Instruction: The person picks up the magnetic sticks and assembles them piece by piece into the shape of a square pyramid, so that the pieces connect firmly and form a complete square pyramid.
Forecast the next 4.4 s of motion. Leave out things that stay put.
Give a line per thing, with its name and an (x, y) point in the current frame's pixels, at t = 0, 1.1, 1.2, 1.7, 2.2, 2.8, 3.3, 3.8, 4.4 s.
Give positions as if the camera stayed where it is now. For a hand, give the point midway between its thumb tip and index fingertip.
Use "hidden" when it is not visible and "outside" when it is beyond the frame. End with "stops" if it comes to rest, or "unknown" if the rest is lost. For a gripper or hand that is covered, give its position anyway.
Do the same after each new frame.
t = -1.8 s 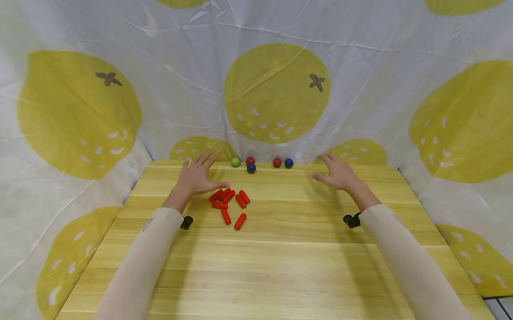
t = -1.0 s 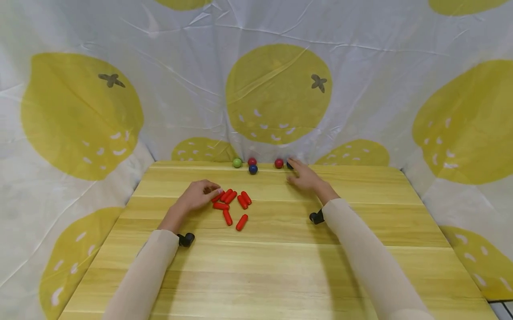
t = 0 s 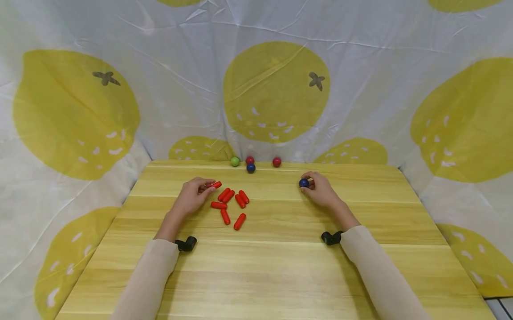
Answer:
blue magnetic ball: (304, 183) (287, 197) (285, 197) (287, 200) (288, 200) stops
blue magnetic ball: (251, 168) (251, 168) (251, 168) (251, 168) (251, 168) (251, 169) (248, 173) (248, 179) (261, 199)
red magnetic stick: (215, 186) (267, 198) (269, 198) (274, 201) (276, 199) stops
left hand: (210, 186) (262, 200) (264, 200) (269, 203) (265, 197) (249, 172) (247, 173) (247, 180) (259, 200)
right hand: (297, 184) (280, 198) stops

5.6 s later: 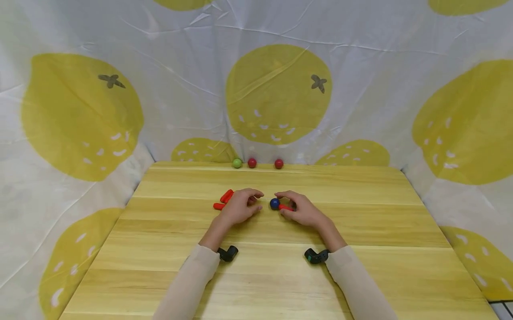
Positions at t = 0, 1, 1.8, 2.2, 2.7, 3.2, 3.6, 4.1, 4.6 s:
blue magnetic ball: (275, 204) (288, 204) (287, 204) (286, 204) (286, 205) (288, 206) stops
red magnetic stick: (285, 207) (292, 218) (289, 217) (288, 218) (288, 220) stops
red magnetic stick: hidden (249, 214) (271, 204) (273, 204) (272, 205) (276, 205) stops
left hand: (257, 202) (247, 216) (265, 206) (267, 205) (267, 206) (265, 201) (252, 183) (237, 167) (232, 173)

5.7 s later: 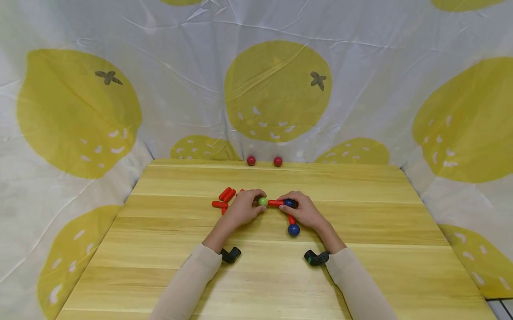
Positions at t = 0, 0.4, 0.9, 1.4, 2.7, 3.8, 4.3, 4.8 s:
blue magnetic ball: (293, 229) (290, 231) (282, 233) (276, 234) (263, 229) (258, 226) stops
blue magnetic ball: (289, 204) (290, 204) (292, 206) hidden (292, 227) (287, 227) stops
green magnetic ball: (263, 202) (264, 203) (268, 200) (278, 199) (285, 202) stops
red magnetic stick: (291, 219) (290, 220) (287, 222) (287, 225) (278, 229) (273, 227) stops
red magnetic stick: (276, 203) (277, 204) (279, 203) (286, 206) (289, 215) stops
red magnetic stick: (220, 204) (220, 204) (220, 204) (220, 204) (260, 202) (271, 202) stops
left hand: (261, 204) (262, 204) (244, 196) (210, 202) (253, 204) (265, 203) (258, 192) (247, 169)

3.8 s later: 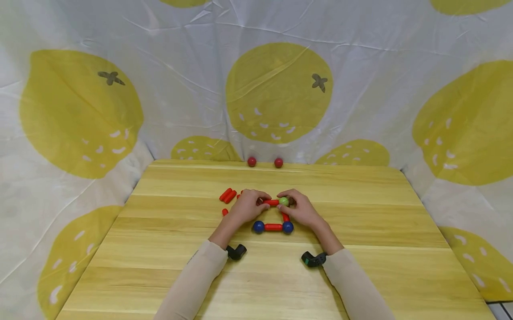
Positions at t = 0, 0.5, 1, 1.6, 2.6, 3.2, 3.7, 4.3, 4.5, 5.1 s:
red magnetic ball: (252, 162) (252, 162) (252, 162) (253, 164) (258, 198) (261, 204) stops
red magnetic stick: (225, 212) (225, 212) (225, 212) (225, 212) (225, 212) (225, 212) (225, 212) (228, 216) (228, 218) (259, 212)
left hand: (266, 204) (259, 193) (247, 169) (251, 170) (257, 200) (260, 204) (237, 203) (222, 215) (223, 217) (252, 209)

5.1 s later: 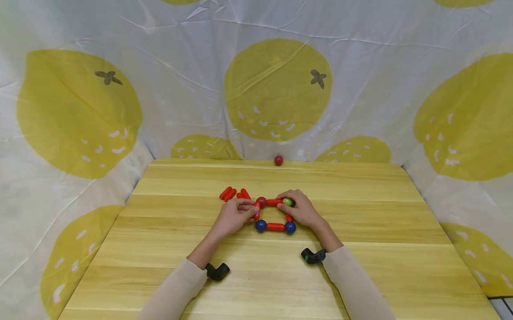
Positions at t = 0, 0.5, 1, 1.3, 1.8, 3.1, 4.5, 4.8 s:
blue magnetic ball: (261, 226) (260, 227) (260, 226) (260, 226) (259, 224) (260, 225) (273, 227) (279, 229)
blue magnetic ball: (290, 228) (290, 227) (290, 227) (289, 227) (288, 224) (289, 224) (297, 211) (291, 204)
green magnetic ball: (288, 202) (287, 201) (287, 201) (288, 200) (285, 201) (286, 201) (281, 192) (266, 195)
red magnetic ball: (261, 202) (261, 200) (261, 201) (261, 199) (260, 199) (260, 199) (259, 204) (253, 216)
red magnetic stick: (275, 227) (275, 227) (275, 226) (275, 226) (274, 225) (274, 225) (286, 219) (286, 215)
red magnetic stick: (289, 217) (288, 216) (288, 217) (288, 216) (286, 212) (288, 212) (288, 202) (278, 200)
red magnetic stick: (274, 202) (274, 201) (274, 201) (274, 200) (273, 200) (273, 199) (270, 198) (261, 204)
red magnetic stick: (257, 211) (259, 213) (260, 212) (260, 212) (259, 211) (260, 210) (265, 214) (266, 222)
red magnetic stick: (240, 196) (240, 196) (240, 196) (240, 196) (240, 196) (234, 208) (274, 219) (279, 221)
left hand: (252, 208) (254, 211) (255, 210) (255, 210) (251, 206) (234, 206) (248, 209) (252, 218)
right hand: (271, 203) (271, 203) (272, 202) (273, 201) (276, 212) (278, 214) (286, 208) (283, 205)

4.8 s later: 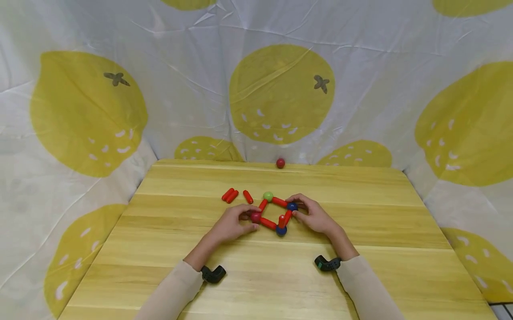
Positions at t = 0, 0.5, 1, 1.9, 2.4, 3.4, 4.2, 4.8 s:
blue magnetic ball: (281, 230) (287, 224) (288, 224) (288, 224) (288, 224) (291, 221) (286, 198) (287, 198)
blue magnetic ball: (293, 206) (288, 199) (287, 199) (287, 200) (288, 199) (283, 197) (261, 193) (260, 194)
green magnetic ball: (269, 196) (262, 197) (262, 198) (262, 198) (262, 198) (258, 201) (254, 215) (257, 218)
red magnetic ball: (256, 217) (259, 220) (260, 222) (260, 222) (260, 222) (263, 227) (281, 222) (285, 222)
red magnetic stick: (288, 217) (288, 207) (288, 206) (288, 207) (289, 207) (286, 206) (273, 196) (273, 196)
red magnetic stick: (280, 202) (275, 199) (275, 199) (274, 199) (275, 199) (271, 199) (258, 202) (260, 206)
red magnetic stick: (263, 205) (261, 208) (261, 209) (262, 210) (261, 209) hidden (268, 219) (271, 220)
red magnetic stick: (269, 223) (273, 223) (275, 223) (275, 223) (275, 223) (276, 223) (284, 206) (286, 205)
red magnetic stick: (282, 221) (289, 215) (289, 215) (290, 215) (290, 215) (292, 213) (286, 191) (287, 191)
red magnetic stick: (248, 196) (248, 196) (247, 196) (246, 204) (254, 205) (265, 218) (283, 212) (287, 213)
left hand: (254, 219) (258, 224) (247, 194) (241, 199) (250, 206) (256, 214) (253, 217) (236, 198)

